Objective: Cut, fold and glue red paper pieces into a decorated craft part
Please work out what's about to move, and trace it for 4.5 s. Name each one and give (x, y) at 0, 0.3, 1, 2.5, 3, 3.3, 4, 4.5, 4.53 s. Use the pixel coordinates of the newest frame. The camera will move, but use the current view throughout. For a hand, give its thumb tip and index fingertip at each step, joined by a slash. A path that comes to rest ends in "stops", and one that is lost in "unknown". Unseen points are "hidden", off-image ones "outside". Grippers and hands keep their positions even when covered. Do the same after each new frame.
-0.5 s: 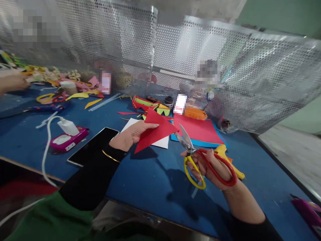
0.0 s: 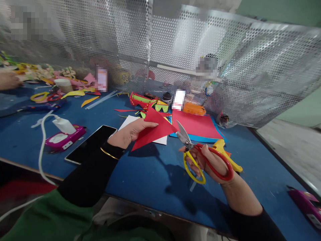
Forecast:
red paper triangle: (153, 129) (153, 129) (153, 130) (153, 134) (154, 134) (154, 134) (154, 135) (156, 137) (156, 137)
scissors with red and yellow handles: (197, 153) (197, 154) (197, 155) (197, 161) stops
right hand: (202, 144)/(183, 151) (200, 145)/(182, 151) (196, 149)/(181, 151) (203, 157)/(183, 152) (201, 157)/(182, 154) (198, 156)/(181, 156) (201, 160)/(181, 156) (198, 159)/(181, 160) (197, 159)/(181, 160)

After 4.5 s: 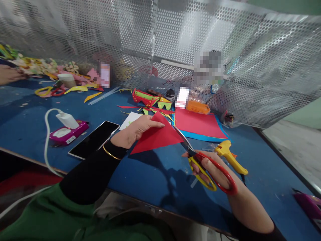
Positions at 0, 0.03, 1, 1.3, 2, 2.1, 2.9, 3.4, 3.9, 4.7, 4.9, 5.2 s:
red paper triangle: (159, 135) (159, 135) (158, 135) (158, 134) (163, 140) (163, 140) (164, 142) (165, 145) (165, 146) stops
long red paper offcut: hidden hidden hidden hidden hidden hidden hidden hidden hidden (194, 150) (193, 147) (192, 143)
left hand: (168, 126)/(165, 124) (168, 126)/(164, 124) (170, 128)/(165, 126) (168, 125)/(164, 123) (172, 131)/(169, 130) (172, 132)/(169, 131) (171, 127)/(168, 127) (172, 130)/(170, 130) (173, 131)/(170, 131) (171, 130)/(170, 131) (173, 131)/(171, 132) (173, 132)/(172, 134)
right hand: (202, 158)/(184, 158) (201, 157)/(184, 158) (207, 159)/(185, 158) (211, 161)/(186, 160) (202, 159)/(189, 161) (202, 158)/(187, 161) (199, 159)/(186, 162) (200, 162)/(193, 171) (200, 160)/(199, 173) (203, 162)/(195, 174) (201, 162)/(196, 173) (197, 163)/(195, 172)

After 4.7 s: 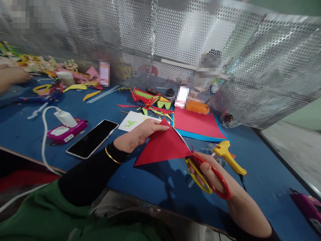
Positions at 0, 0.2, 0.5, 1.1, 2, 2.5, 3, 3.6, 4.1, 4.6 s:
long red paper offcut: (193, 149) (192, 147) (191, 143) (192, 144) (193, 145) hidden hidden hidden hidden hidden
right hand: (201, 162)/(193, 173) (200, 161)/(194, 172) (195, 162)/(193, 172) (192, 159)/(194, 171) (198, 167)/(191, 171) (198, 165)/(191, 172) (200, 165)/(191, 171) (193, 161)/(193, 171) (191, 160)/(193, 171) (196, 164)/(188, 168)

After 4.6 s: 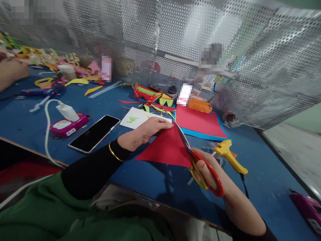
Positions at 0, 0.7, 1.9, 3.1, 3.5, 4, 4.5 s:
red paper triangle: (168, 148) (167, 149) (118, 103) (122, 110) (129, 115) (137, 135) (155, 123)
scissors with red and yellow handles: (198, 161) (199, 158) (188, 127) (194, 127) stops
long red paper offcut: hidden (180, 166) (180, 166) (180, 135) (159, 109) (164, 109) (164, 109)
left hand: (173, 126)/(173, 129) (174, 126)/(171, 130) (134, 93)/(133, 82) (132, 102)/(130, 94) (136, 107)/(136, 100) (156, 122)/(154, 118) (155, 108)/(162, 118)
right hand: (198, 161)/(189, 165) (197, 154)/(192, 162) (183, 123)/(185, 121) (176, 131)/(173, 131) (160, 101)/(162, 98) (152, 115)/(149, 111) (173, 117)/(175, 122)

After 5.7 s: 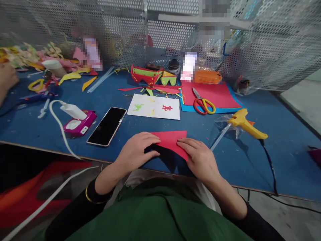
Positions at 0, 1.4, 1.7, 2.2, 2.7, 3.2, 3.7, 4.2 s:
red paper triangle: (172, 141) (177, 135) (178, 131) (178, 104) (179, 104) (161, 141) (160, 137) (160, 137)
left hand: (161, 154)/(162, 145) (168, 133)/(165, 137) (168, 128)/(166, 132) (167, 95)/(160, 101) (165, 105)/(163, 110) (146, 142)/(154, 136) (151, 141)/(150, 146) (150, 140)/(148, 144)
right hand: (186, 148)/(176, 143) (184, 139)/(187, 131) (182, 139)/(189, 128) (188, 128)/(189, 114) (175, 123)/(175, 115) (175, 143)/(169, 142) (173, 138)/(170, 138) (171, 137)/(171, 134)

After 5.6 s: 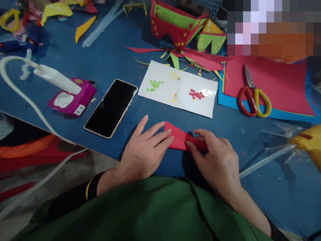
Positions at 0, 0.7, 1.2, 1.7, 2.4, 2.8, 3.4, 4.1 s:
red paper triangle: (179, 138) (181, 139) (184, 139) (188, 140) (184, 140) (182, 139) (212, 103) (229, 82)
left hand: (167, 148)/(178, 142) (175, 172)/(176, 146) (173, 172)/(177, 145) (172, 171)/(171, 147) (167, 173)/(171, 146) (174, 169)/(171, 149) (237, 111)/(226, 120) (241, 103)/(227, 108)
right hand: (192, 140)/(193, 134) (200, 142)/(204, 135) (212, 144)/(211, 138) (167, 175)/(170, 147) (191, 178)/(206, 148) (209, 155)/(200, 144) (253, 139)/(227, 125) (231, 115)/(226, 116)

